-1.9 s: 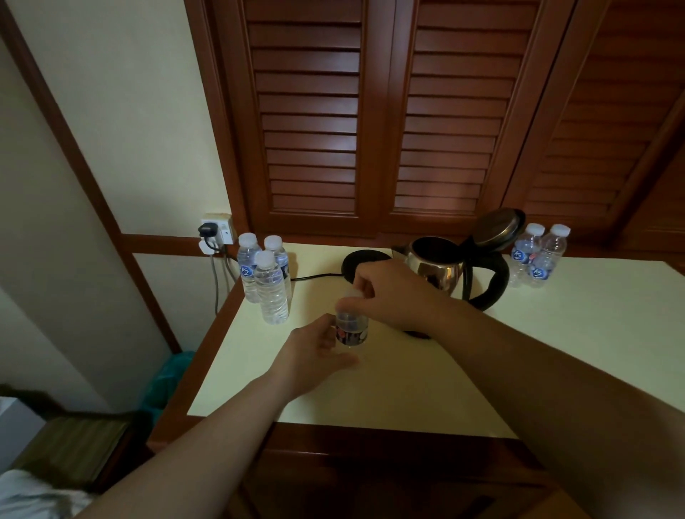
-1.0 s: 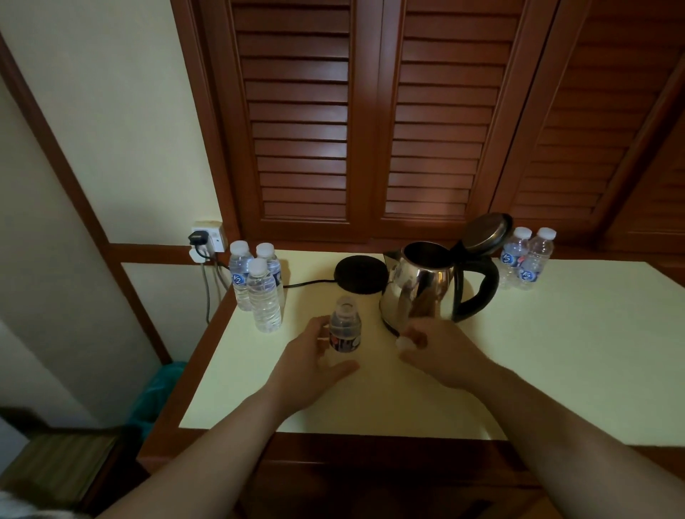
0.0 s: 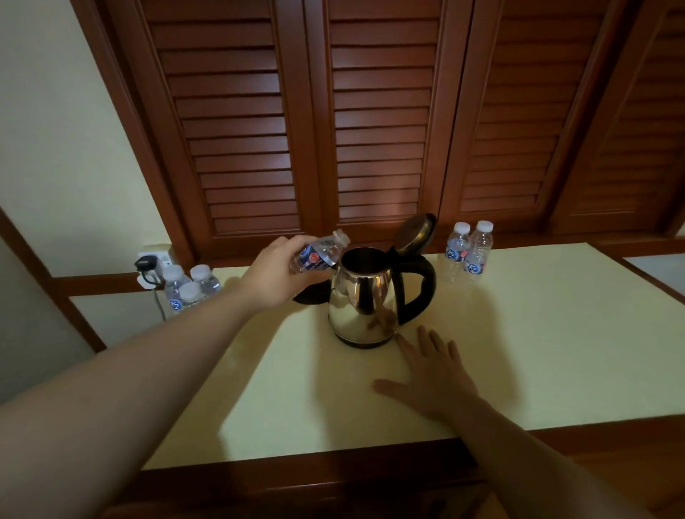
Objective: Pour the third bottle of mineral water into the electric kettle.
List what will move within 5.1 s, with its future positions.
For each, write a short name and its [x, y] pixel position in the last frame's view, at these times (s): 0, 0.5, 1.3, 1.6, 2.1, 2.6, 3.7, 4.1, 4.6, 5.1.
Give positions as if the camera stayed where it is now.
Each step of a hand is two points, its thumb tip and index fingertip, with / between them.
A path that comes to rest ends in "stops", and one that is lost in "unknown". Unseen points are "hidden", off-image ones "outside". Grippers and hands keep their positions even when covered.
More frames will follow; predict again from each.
blue-labelled water bottle: [311, 258] [312, 251] [313, 246] [315, 241] [326, 238] [340, 222] [314, 279] [286, 346] [277, 355] [326, 360]
white bottle cap: hidden hidden hidden [357, 370] [357, 370] [357, 370] hidden hidden [339, 335] [364, 347]
left hand: [325, 274]/[321, 241] [319, 270]/[325, 232] [317, 263]/[328, 227] [318, 259]/[330, 220] [325, 260]/[340, 222] [332, 236]/[356, 203] [327, 299]/[321, 266] [308, 359]/[298, 328] [305, 369]/[302, 330] [341, 376]/[344, 338]
right hand: [376, 380]/[400, 330] [379, 376]/[399, 331] [382, 374]/[400, 330] [382, 373]/[400, 331] [384, 373]/[401, 331] [386, 372]/[402, 331] [384, 372]/[401, 331] [363, 377]/[372, 353] [342, 333]/[345, 331] [369, 349]/[364, 336]

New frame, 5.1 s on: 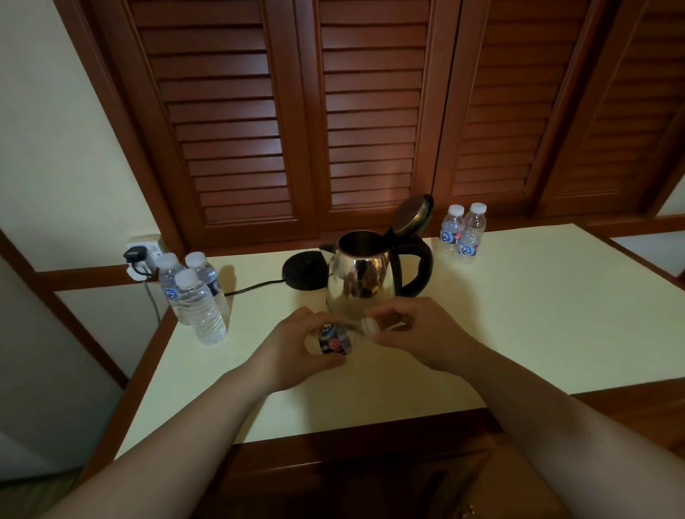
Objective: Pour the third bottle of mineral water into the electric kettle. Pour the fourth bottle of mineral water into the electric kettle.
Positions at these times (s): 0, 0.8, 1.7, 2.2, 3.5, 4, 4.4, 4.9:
blue-labelled water bottle: [333, 339] [449, 308] [490, 254] [477, 248] [484, 246] stops
unlabelled clear water bottle: [200, 308] [200, 308] [200, 308] [200, 308] [200, 308] [206, 306] [305, 326] [319, 330]
white bottle cap: [368, 326] [488, 293] [510, 226] [492, 218] stops
white bottle cap: [186, 278] [186, 278] [186, 278] [186, 278] [186, 278] [193, 279] [300, 296] [312, 297]
left hand: [344, 357]/[346, 319] [475, 324]/[468, 287] [482, 307]/[451, 281] [481, 307]/[451, 282] [260, 360]/[247, 344] [229, 309]/[207, 302] [319, 350]/[306, 338] [332, 355]/[323, 338]
right hand: [371, 330]/[365, 317] [487, 290]/[482, 292] [495, 237]/[509, 242] [479, 240]/[489, 221] [295, 377]/[304, 336] [307, 363]/[319, 321] [306, 304]/[314, 279] [306, 306]/[310, 301]

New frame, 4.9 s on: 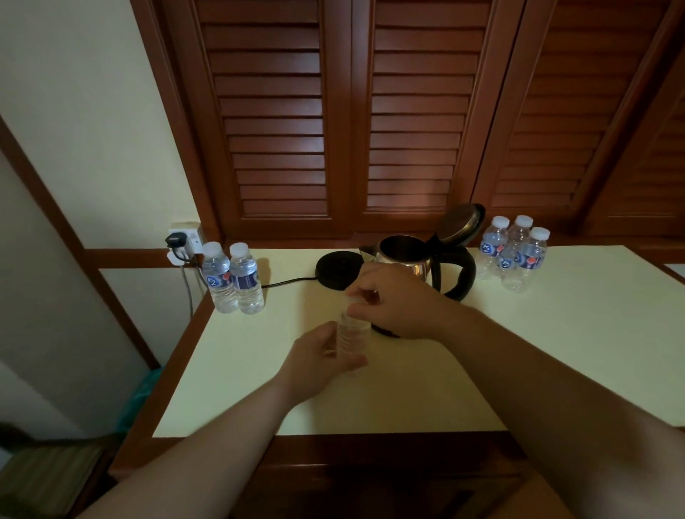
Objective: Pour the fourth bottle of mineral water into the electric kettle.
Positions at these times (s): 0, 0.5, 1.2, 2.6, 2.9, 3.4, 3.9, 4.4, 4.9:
unlabelled clear water bottle: [352, 332] [354, 330] [349, 319] [340, 227] [339, 220] [342, 214] [350, 209] [359, 207] [375, 204]
left hand: [365, 359]/[356, 340] [366, 359]/[357, 339] [367, 332]/[354, 312] [354, 245]/[363, 203] [352, 239]/[362, 196] [351, 234]/[365, 192] [353, 231]/[372, 191] [359, 229]/[382, 192] [372, 222]/[401, 189]
right hand: [346, 307]/[349, 302] [349, 300]/[337, 282] [403, 351]/[415, 331] [415, 369]/[429, 324] stops

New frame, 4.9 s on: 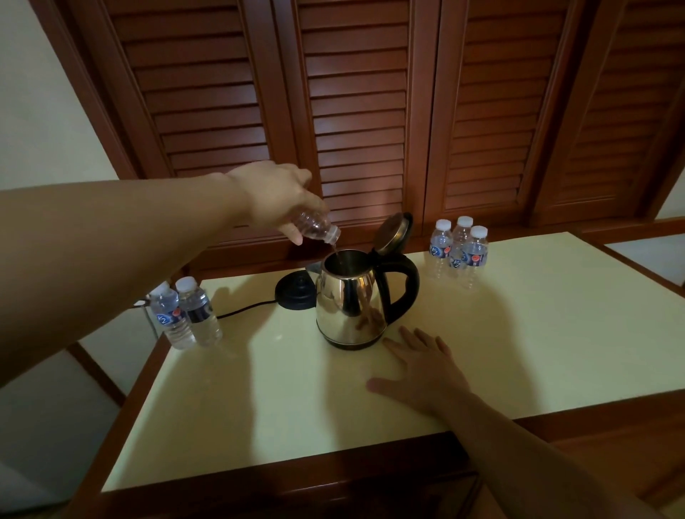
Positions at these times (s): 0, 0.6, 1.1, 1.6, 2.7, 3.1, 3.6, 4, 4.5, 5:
unlabelled clear water bottle: [310, 224] [303, 252] [285, 345] [297, 354] [407, 340] [455, 307] [454, 276] [449, 265] stops
white bottle cap: hidden hidden hidden [327, 343] [443, 327] [473, 284] [455, 248] [450, 237] [456, 235] [456, 235]
left hand: [306, 243]/[332, 207] [314, 269]/[310, 230] [297, 365]/[295, 319] [309, 376]/[310, 328] [424, 359]/[417, 317] [473, 319]/[454, 296] [470, 281]/[447, 270] [462, 275]/[438, 263] [465, 309]/[450, 300] [377, 380]/[373, 372]
right hand: [371, 381]/[386, 334] [370, 380]/[385, 333] [352, 378]/[359, 359] [329, 348]/[327, 334] [435, 331]/[437, 330] [491, 297]/[479, 303] [492, 331]/[490, 299] [492, 330]/[489, 298] [491, 329]/[490, 298] [393, 370]/[396, 364]

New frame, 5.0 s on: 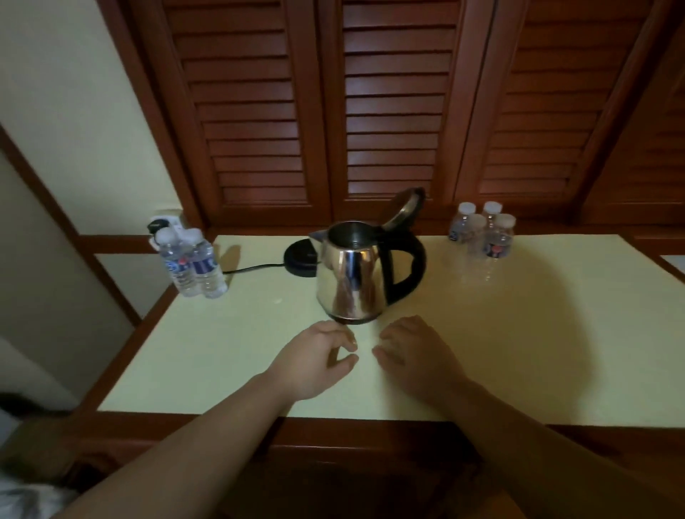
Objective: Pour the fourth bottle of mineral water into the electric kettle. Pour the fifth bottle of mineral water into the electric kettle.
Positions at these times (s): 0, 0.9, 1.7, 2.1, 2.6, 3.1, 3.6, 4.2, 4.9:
blue-labelled water bottle: [179, 264] [176, 263] [216, 306] [258, 318] [261, 316] [258, 318] [263, 298] [292, 226] [289, 213]
white bottle cap: [165, 234] [161, 235] [198, 276] [220, 281] [232, 278] [270, 278] hidden hidden hidden
left hand: [358, 357]/[357, 349] [185, 288]/[162, 257] [218, 328]/[216, 306] [257, 340]/[258, 311] [259, 337]/[262, 308] [260, 340]/[256, 312] [271, 313]/[261, 288] [297, 246]/[299, 208] [292, 232]/[304, 190]
right hand: [377, 350]/[383, 345] [244, 354]/[264, 316] [241, 311]/[264, 280] [209, 288]/[245, 285] [223, 294]/[226, 264] [270, 278]/[266, 259] [322, 356]/[342, 332] [353, 350]/[379, 318] [357, 347]/[380, 319]

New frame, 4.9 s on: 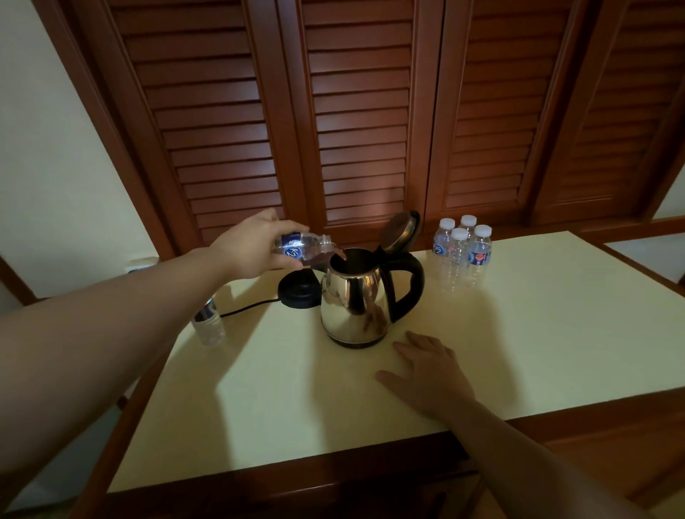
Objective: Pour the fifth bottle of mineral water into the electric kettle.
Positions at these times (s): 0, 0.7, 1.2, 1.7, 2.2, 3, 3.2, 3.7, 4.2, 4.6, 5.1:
blue-labelled water bottle: [295, 247] [293, 235] [298, 228] [312, 220] [327, 227] [281, 342] [279, 353] [299, 354] [367, 345] [446, 323] [472, 299]
white bottle cap: hidden hidden hidden hidden hidden hidden [348, 357] [333, 344] [400, 332] [473, 310] [472, 267]
left hand: [303, 265]/[308, 224] [297, 253]/[306, 213] [299, 248]/[314, 208] [310, 237]/[330, 201] [326, 243]/[345, 209] [292, 356]/[291, 317] [289, 368]/[289, 327] [309, 368]/[312, 329] [382, 361]/[381, 320] [467, 339]/[451, 301] [484, 303]/[466, 286]
right hand: [380, 369]/[393, 337] [381, 371]/[394, 339] [381, 371]/[395, 338] [381, 371]/[395, 338] [382, 371]/[394, 339] [343, 376]/[351, 358] [340, 365]/[351, 364] [334, 349]/[332, 333] [401, 328]/[405, 339] [471, 302]/[475, 311] [499, 329]/[498, 303]

